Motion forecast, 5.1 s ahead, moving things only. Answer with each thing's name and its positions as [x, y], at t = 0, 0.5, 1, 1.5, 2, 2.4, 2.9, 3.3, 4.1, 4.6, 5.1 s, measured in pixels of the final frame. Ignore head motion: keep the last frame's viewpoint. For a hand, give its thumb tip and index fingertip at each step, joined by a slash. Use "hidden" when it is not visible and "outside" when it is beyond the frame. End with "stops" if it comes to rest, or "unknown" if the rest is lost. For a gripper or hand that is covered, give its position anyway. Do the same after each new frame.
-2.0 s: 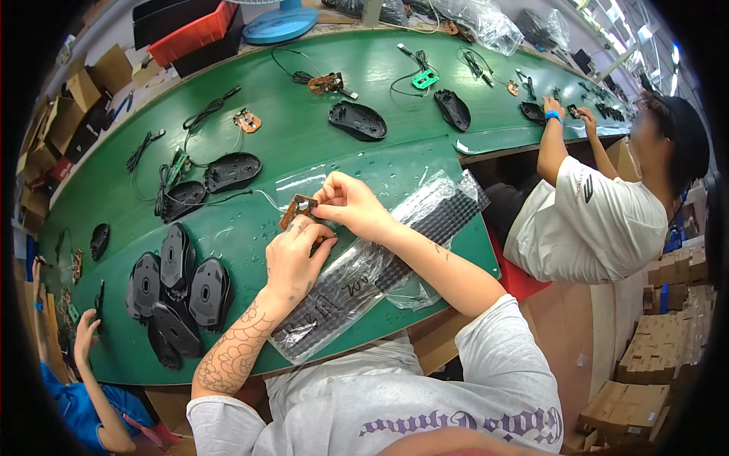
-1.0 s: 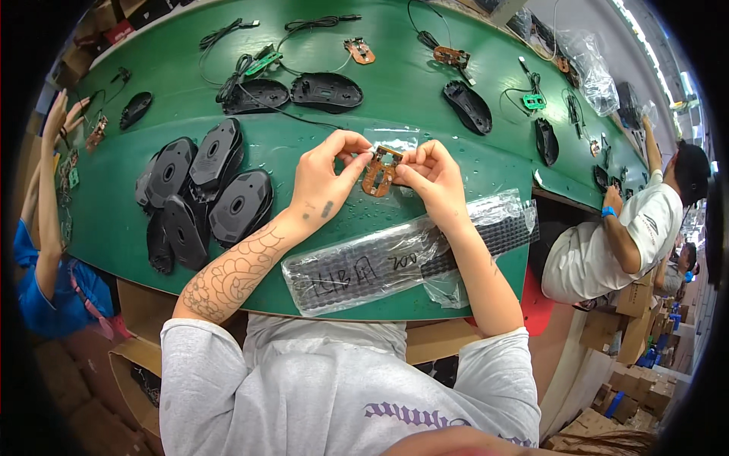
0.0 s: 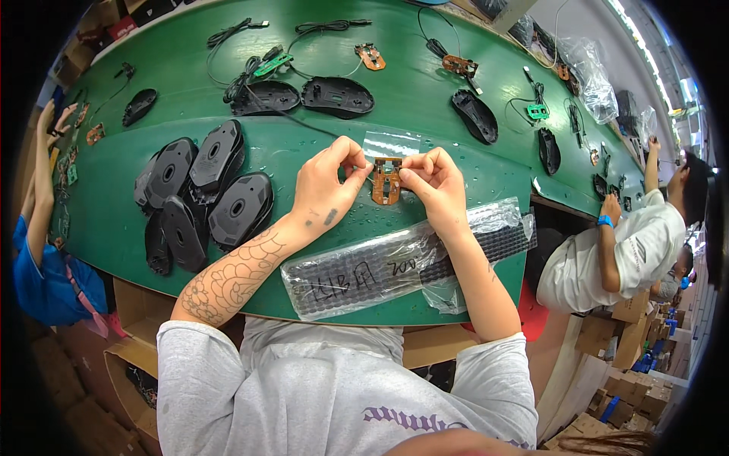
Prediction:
orange mouse circuit board with black cable: [386, 181] [387, 182] [385, 178] hidden [178, 54] [180, 66] [206, 63] stops
small clear plastic backing film: [392, 147] [392, 147] [392, 147] [392, 147] [392, 147] [392, 147] [392, 147] [392, 147] [364, 162] [274, 354] [351, 370]
right hand: [404, 177]/[429, 177] [404, 177]/[429, 179] [401, 180]/[420, 179] [403, 180]/[414, 177] [387, 178]/[396, 173] [380, 177]/[386, 175] [373, 180]/[380, 178] [378, 184]/[386, 182] [383, 223]/[372, 200] [295, 358]/[260, 338] [358, 301]/[344, 285]

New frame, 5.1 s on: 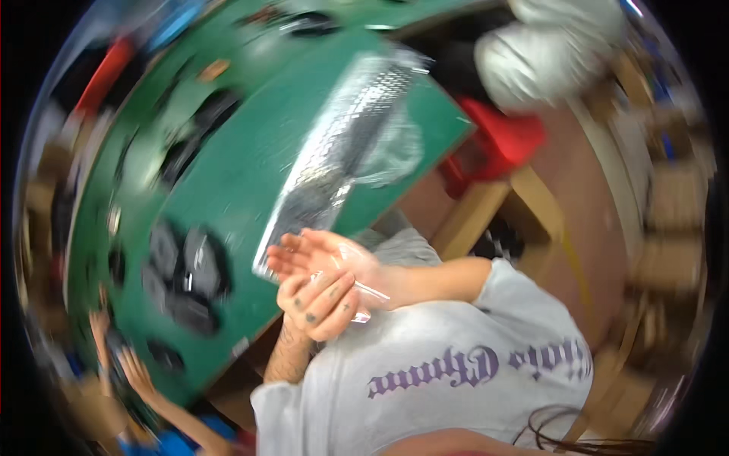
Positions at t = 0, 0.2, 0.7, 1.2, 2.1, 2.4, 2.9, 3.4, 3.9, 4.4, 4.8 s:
small clear plastic backing film: [359, 294] [245, 385] [313, 441] [319, 448] hidden hidden hidden hidden hidden hidden hidden
long clear plastic bag of black pad sheets: [336, 160] [336, 160] [336, 160] [336, 160] [336, 160] [336, 160] [351, 160] [352, 157] [344, 164] [366, 175] [282, 234]
long sheet of black adhesive dots: hidden hidden hidden hidden hidden hidden [390, 117] [380, 146] [376, 147] [420, 128] [397, 82]
left hand: [365, 296]/[351, 290] [230, 415]/[240, 387] [305, 449]/outside [298, 428]/[291, 438] [241, 338]/[236, 332] [302, 378]/[311, 370] [358, 232]/[335, 190] [358, 231]/[330, 190] [354, 229]/[322, 188] [341, 246]/[323, 231] [293, 289]/[272, 243]
right hand: [309, 235]/[286, 234] [320, 292]/[295, 303] [318, 318]/[319, 329] [317, 284]/[318, 295] [309, 293]/[301, 298] [372, 129]/[370, 99] [382, 126]/[385, 91] [406, 105]/[417, 75] [405, 103]/[414, 68] [478, 74]/[490, 51] [440, 27]/[438, 6]

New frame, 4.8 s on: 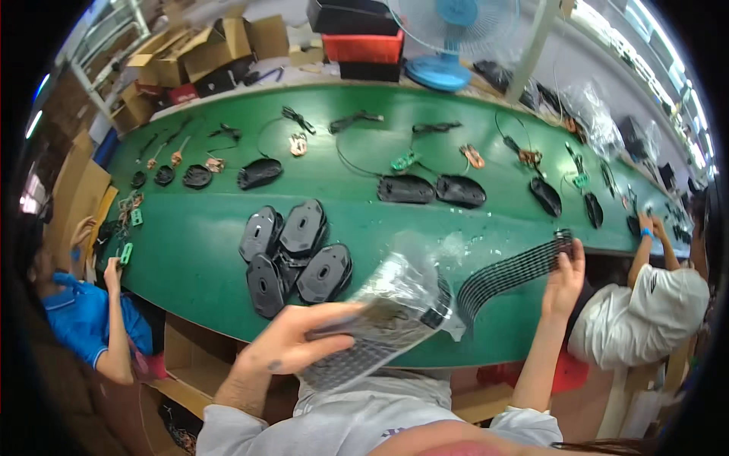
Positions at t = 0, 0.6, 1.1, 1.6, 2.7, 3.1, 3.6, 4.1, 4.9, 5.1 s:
long clear plastic bag of black pad sheets: [376, 319] outside [330, 30] outside [289, 25] [324, 10] outside hidden hidden hidden
long sheet of black adhesive dots: [507, 274] [443, 293] [444, 287] [443, 290] [433, 289] [435, 291] [432, 296] [429, 288] [427, 298] [418, 312]
left hand: [347, 352]/[361, 316] outside [330, 5]/[329, 5] outside [272, 19]/[272, 32] [298, 7]/[296, 20] [325, 62]/[364, 53] outside [252, 363]/[219, 320] [390, 325]/[400, 289]
right hand: [562, 257]/[573, 238] [433, 249]/[429, 229] [427, 250]/[420, 231] [424, 253]/[416, 233] [414, 254]/[406, 236] [414, 253]/[407, 234] [423, 240]/[418, 219] [414, 226]/[411, 211] [422, 234]/[419, 215] [414, 244]/[406, 225]

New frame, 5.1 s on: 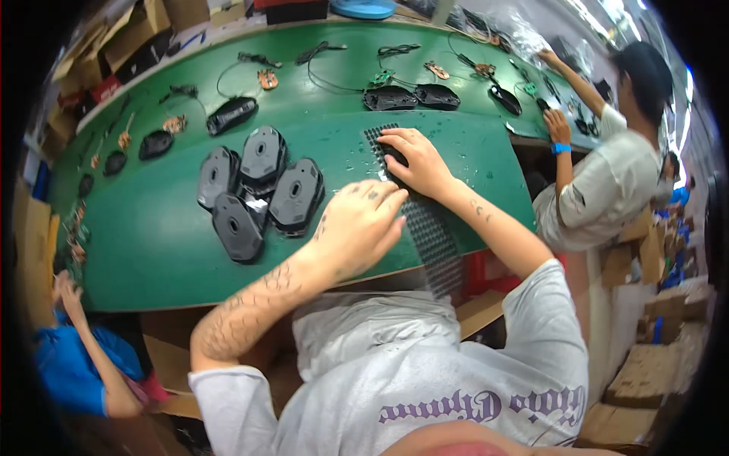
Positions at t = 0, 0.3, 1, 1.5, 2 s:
long sheet of black adhesive dots: [419, 217] [416, 212] [402, 213] stops
left hand: [403, 232]/[402, 194] [408, 217]/[405, 177] unknown

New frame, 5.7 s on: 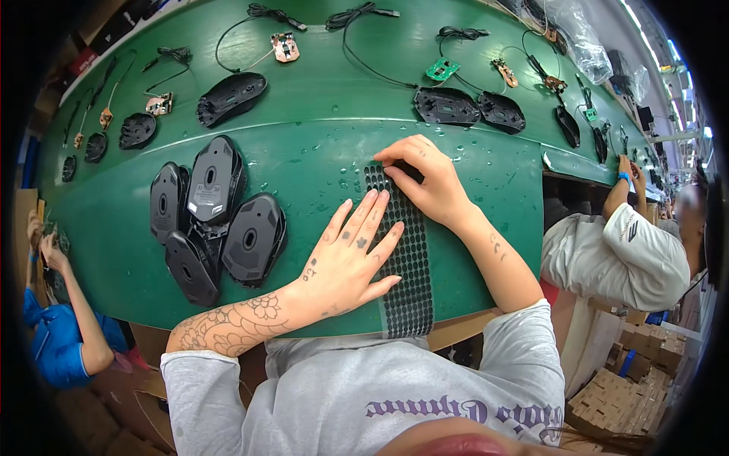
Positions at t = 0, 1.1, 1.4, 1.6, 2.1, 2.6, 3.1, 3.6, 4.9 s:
left hand: [393, 278]/[397, 226] [380, 275]/[395, 231] [370, 272]/[383, 225] [367, 276]/[382, 229] [376, 286]/[388, 226] [360, 277]/[380, 235] [363, 285]/[377, 236] [359, 286]/[370, 238] [370, 279]/[382, 231]

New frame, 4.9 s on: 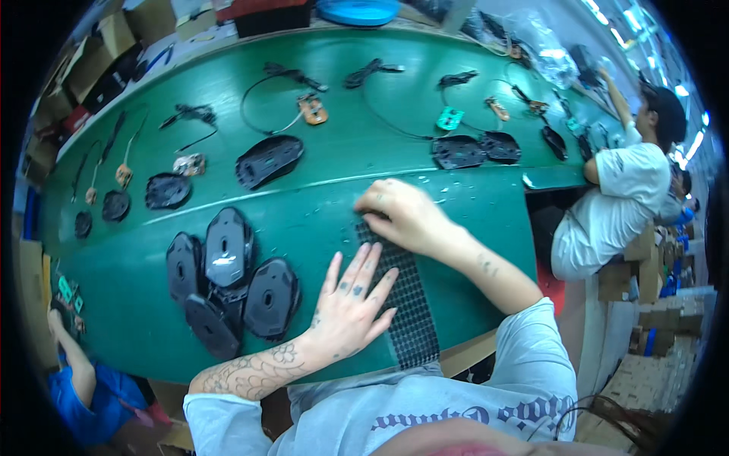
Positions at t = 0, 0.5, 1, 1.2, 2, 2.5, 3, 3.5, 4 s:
left hand: [388, 314]/[393, 273] [377, 313]/[383, 273] [374, 311]/[380, 271] [372, 312]/[378, 272] [377, 306]/[379, 266] [393, 310]/[403, 278] [565, 403]/[612, 395] [321, 188]/[316, 189] [205, 145]/[199, 136]
right hand: [370, 212]/[362, 203] [367, 224]/[359, 216] [366, 229]/[355, 216] [364, 228]/[351, 213] [370, 231]/[360, 220] [379, 217]/[370, 200] [371, 218]/[363, 207] [368, 214]/[360, 202] [358, 210]/[351, 196]

